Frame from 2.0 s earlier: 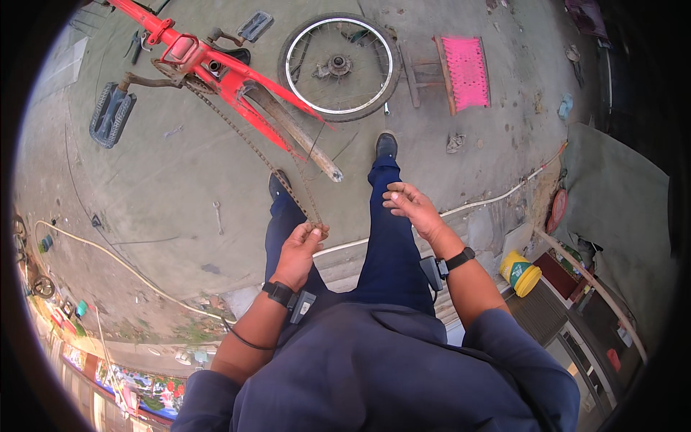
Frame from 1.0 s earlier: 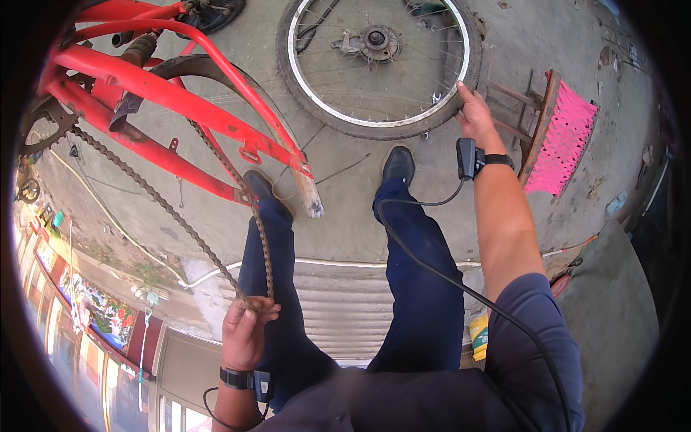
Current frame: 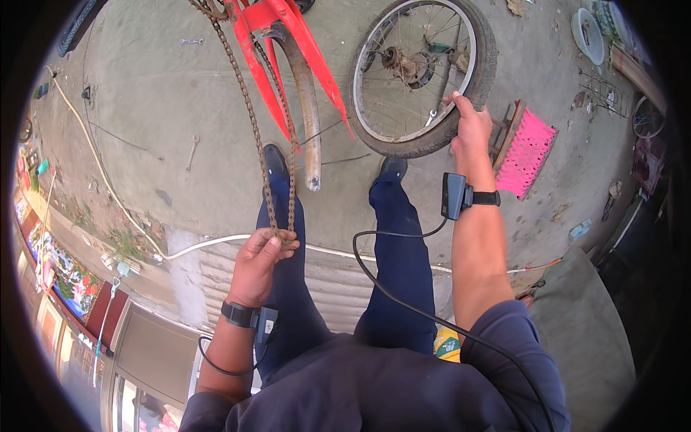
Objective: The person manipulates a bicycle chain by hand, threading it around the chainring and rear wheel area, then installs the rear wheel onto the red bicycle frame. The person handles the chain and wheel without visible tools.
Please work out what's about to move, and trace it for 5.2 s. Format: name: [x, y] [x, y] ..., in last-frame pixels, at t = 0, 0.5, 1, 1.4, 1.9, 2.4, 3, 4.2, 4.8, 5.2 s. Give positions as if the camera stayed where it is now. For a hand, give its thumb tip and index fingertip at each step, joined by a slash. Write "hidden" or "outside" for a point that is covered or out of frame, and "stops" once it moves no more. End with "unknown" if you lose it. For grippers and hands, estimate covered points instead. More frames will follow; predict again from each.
bicycle rear wheel: [419, 73] [451, 138] [397, 229] [388, 245] [396, 296] [370, 266] [328, 187] [305, 153] [311, 164] [306, 159]
rusty bicycle chain: [250, 113] [253, 111] [251, 123] [246, 124] [246, 129] [247, 129] [240, 119] [246, 64] [247, 60] [247, 72]
left hand: [275, 238]/[283, 235] [277, 229]/[287, 226] [266, 220]/[277, 216] [261, 218]/[271, 215] [261, 217]/[272, 213] [258, 218]/[268, 214] [239, 219]/[253, 215] [306, 193]/[292, 178] [311, 202]/[293, 187] [320, 211]/[297, 189]
right hand: [457, 92]/[459, 93] [487, 184]/[498, 173] [430, 256]/[445, 242] [420, 269]/[436, 256] [432, 311]/[448, 299] [402, 295]/[420, 276] [340, 249]/[364, 229] [301, 227]/[326, 205] [348, 165]/[355, 162] [326, 142]/[344, 132]

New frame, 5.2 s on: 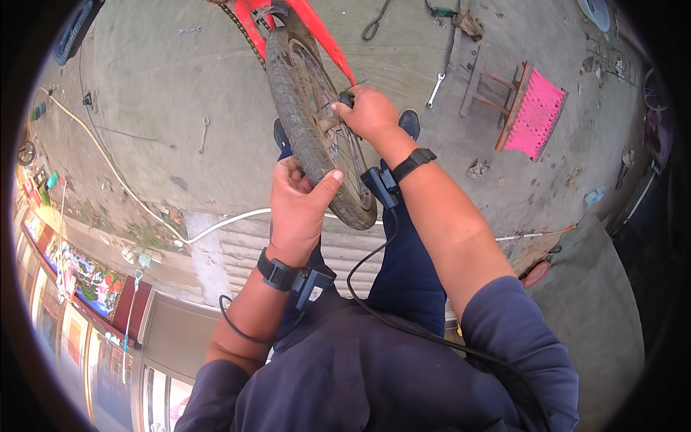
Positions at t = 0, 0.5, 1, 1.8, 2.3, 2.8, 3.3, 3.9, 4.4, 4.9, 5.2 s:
rusty bicycle chain: [255, 49] [254, 54] [258, 60] [248, 45] [251, 43] [260, 58] stops
left hand: [337, 173]/[314, 154] [339, 172]/[315, 152] [345, 175]/[320, 156] [346, 171]/[320, 146] [343, 173]/[318, 149] [345, 179]/[321, 155] stops
right hand: [337, 109]/[355, 98] [350, 127]/[360, 113] [347, 127]/[359, 105] [359, 128]/[369, 113] [355, 128]/[366, 113] [357, 136]/[367, 122] [358, 135]/[368, 121] [355, 134]/[367, 118] stops

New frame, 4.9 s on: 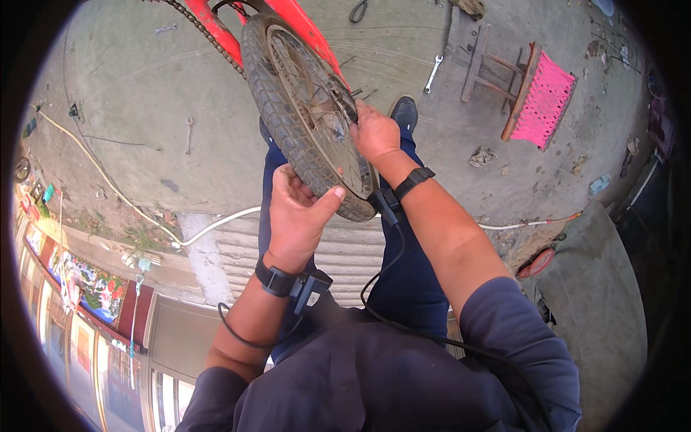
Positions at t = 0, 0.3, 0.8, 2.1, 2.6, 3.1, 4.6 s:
bicycle rear wheel: [309, 116] [308, 116] [305, 111] [304, 102] [323, 107] [321, 119] [323, 162]
rusty bicycle chain: [227, 56] [225, 55] [222, 47] [253, 94] [279, 91] [273, 94] [272, 64]
left hand: [341, 189]/[313, 161] [337, 188]/[309, 160] [330, 174]/[302, 148] [326, 164]/[308, 136] [313, 162]/[309, 154] [311, 154]/[305, 143] [301, 105]/[298, 90]
right hand: [353, 126]/[359, 103] [352, 125]/[358, 102] [351, 118]/[355, 99] [333, 195]/[350, 147] [351, 198]/[359, 150] [342, 202]/[343, 144] [336, 187]/[332, 143]

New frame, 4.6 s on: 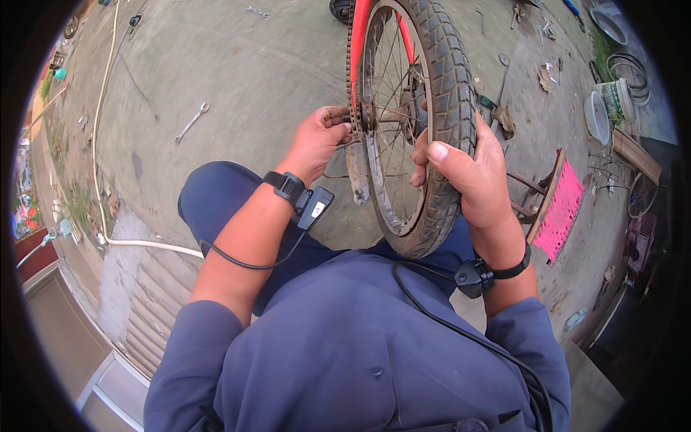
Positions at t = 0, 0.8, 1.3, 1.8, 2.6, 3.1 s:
bicycle rear wheel: [415, 117] [394, 112] [399, 113] [411, 123] stops
rusty bicycle chain: [350, 65] [357, 66] [355, 62] [340, 61] [343, 43] [347, 43]
left hand: [349, 123]/[352, 110] [360, 121]/[361, 116] [360, 105]/[359, 110] [349, 82]/[350, 79] [315, 23]/[306, 0] [336, 60]/[333, 51]
right hand: [430, 145]/[425, 111] [454, 146]/[440, 104] [448, 138]/[439, 104] [436, 144]/[430, 115] stops

